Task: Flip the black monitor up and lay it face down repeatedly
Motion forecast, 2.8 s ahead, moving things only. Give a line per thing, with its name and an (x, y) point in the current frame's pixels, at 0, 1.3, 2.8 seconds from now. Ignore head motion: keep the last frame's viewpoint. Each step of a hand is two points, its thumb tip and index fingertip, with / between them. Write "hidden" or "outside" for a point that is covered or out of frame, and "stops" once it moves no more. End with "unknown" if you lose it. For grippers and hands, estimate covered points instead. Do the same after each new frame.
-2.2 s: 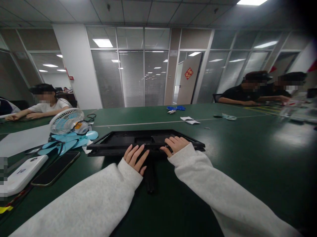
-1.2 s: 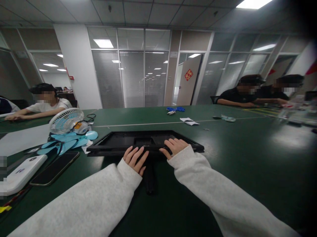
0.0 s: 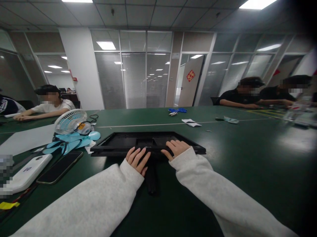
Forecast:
right hand: (162, 149)/(167, 145) (162, 149)/(168, 146) (156, 156)/(155, 147)

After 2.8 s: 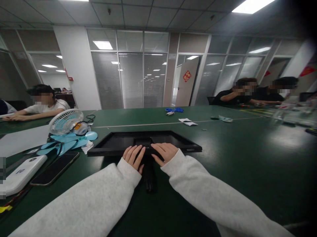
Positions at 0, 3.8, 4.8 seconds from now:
left hand: (143, 162)/(145, 148) (135, 128)/(135, 126) unknown
right hand: (153, 154)/(152, 145) (146, 126)/(143, 126) unknown

